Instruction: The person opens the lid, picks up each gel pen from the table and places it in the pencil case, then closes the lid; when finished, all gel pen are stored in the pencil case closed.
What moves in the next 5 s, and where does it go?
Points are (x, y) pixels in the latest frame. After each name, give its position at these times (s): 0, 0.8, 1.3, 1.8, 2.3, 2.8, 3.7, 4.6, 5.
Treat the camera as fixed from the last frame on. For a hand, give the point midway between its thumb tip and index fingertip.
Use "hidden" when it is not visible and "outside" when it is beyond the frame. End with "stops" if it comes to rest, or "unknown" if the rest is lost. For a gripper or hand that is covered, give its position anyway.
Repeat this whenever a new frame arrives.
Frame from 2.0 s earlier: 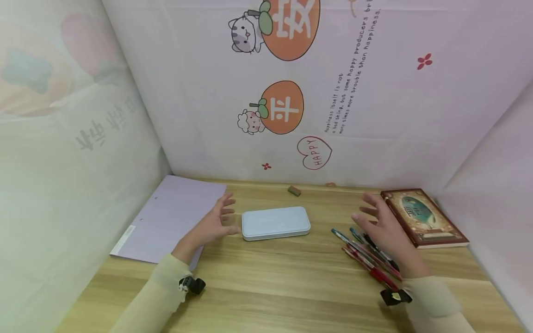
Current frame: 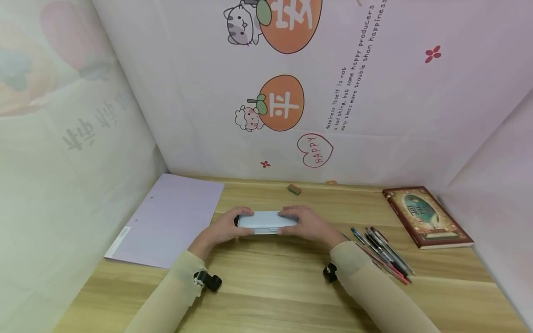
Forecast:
light blue pencil case: (267, 222) (269, 222) (269, 222) (274, 228) (273, 228) (275, 224) (277, 223) stops
left hand: (259, 222) (265, 222) (265, 222) (265, 222) (252, 216) (251, 217) (255, 225) stops
right hand: (282, 222) (282, 222) (281, 223) (283, 222) (292, 210) (305, 194) (317, 202) (339, 214) (375, 226)

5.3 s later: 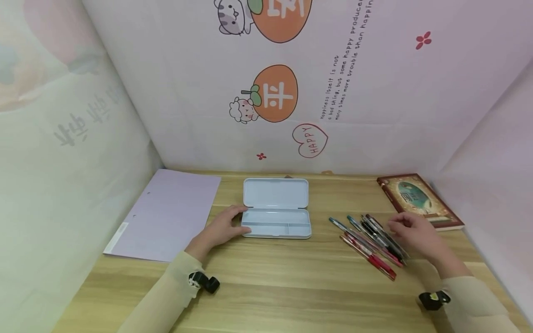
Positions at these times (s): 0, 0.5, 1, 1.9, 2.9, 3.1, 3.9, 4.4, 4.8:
purple-capped gel pen: (386, 234) (386, 234) (385, 234) (384, 225) (320, 205) (307, 208) (279, 213) stops
right hand: (392, 222) (397, 237) (397, 239) (396, 233) (331, 210) (318, 212) (290, 215) stops

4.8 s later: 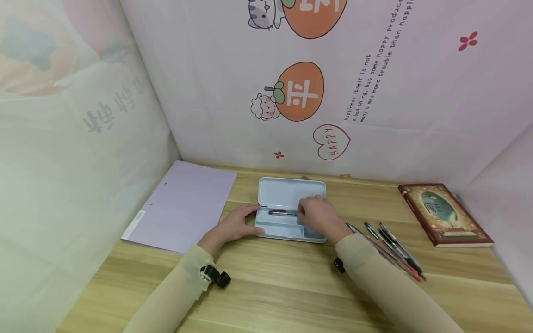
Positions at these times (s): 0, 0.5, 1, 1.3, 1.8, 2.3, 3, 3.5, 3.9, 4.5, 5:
clear gray gel pen: (401, 246) (401, 246) (401, 246) (401, 246) (401, 246) (401, 246) (403, 244) (400, 241) (393, 230) (355, 219) (317, 220)
right hand: (306, 216) (312, 216) (328, 218) (362, 218) (414, 241) (414, 255) (414, 253) (411, 250) (403, 237) (366, 224) (330, 223)

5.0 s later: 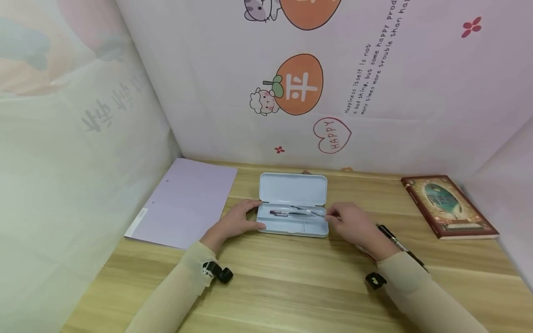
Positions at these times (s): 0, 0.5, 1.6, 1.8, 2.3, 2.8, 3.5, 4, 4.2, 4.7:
clear gray gel pen: (318, 215) (300, 215) (295, 210) stops
right hand: (332, 218) (315, 220) (311, 214) (312, 214) (315, 215) (337, 213) (389, 231) (412, 248) (416, 252) (414, 254)

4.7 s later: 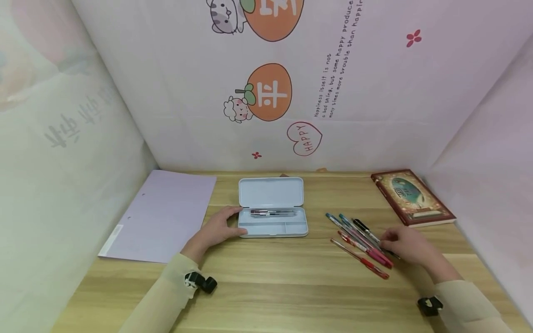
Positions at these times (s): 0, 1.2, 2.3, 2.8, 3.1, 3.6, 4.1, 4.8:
black gel pen: (376, 239) (357, 216) (294, 213) (280, 218) (277, 217) (274, 220) stops
right hand: (385, 243) (364, 220) (303, 216) (289, 219) (286, 218) (285, 219) stops

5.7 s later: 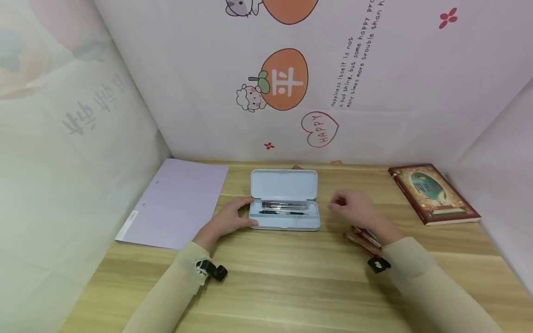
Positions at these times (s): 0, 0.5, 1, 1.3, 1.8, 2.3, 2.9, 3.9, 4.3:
blue-capped gel pen: (375, 229) (375, 229) (375, 229) (375, 229) (374, 228) (375, 225) (372, 221) (306, 208) (291, 208)
right hand: (335, 207) (378, 219) (389, 232) (389, 234) (387, 236) (385, 233) (380, 223) (318, 211) (303, 210)

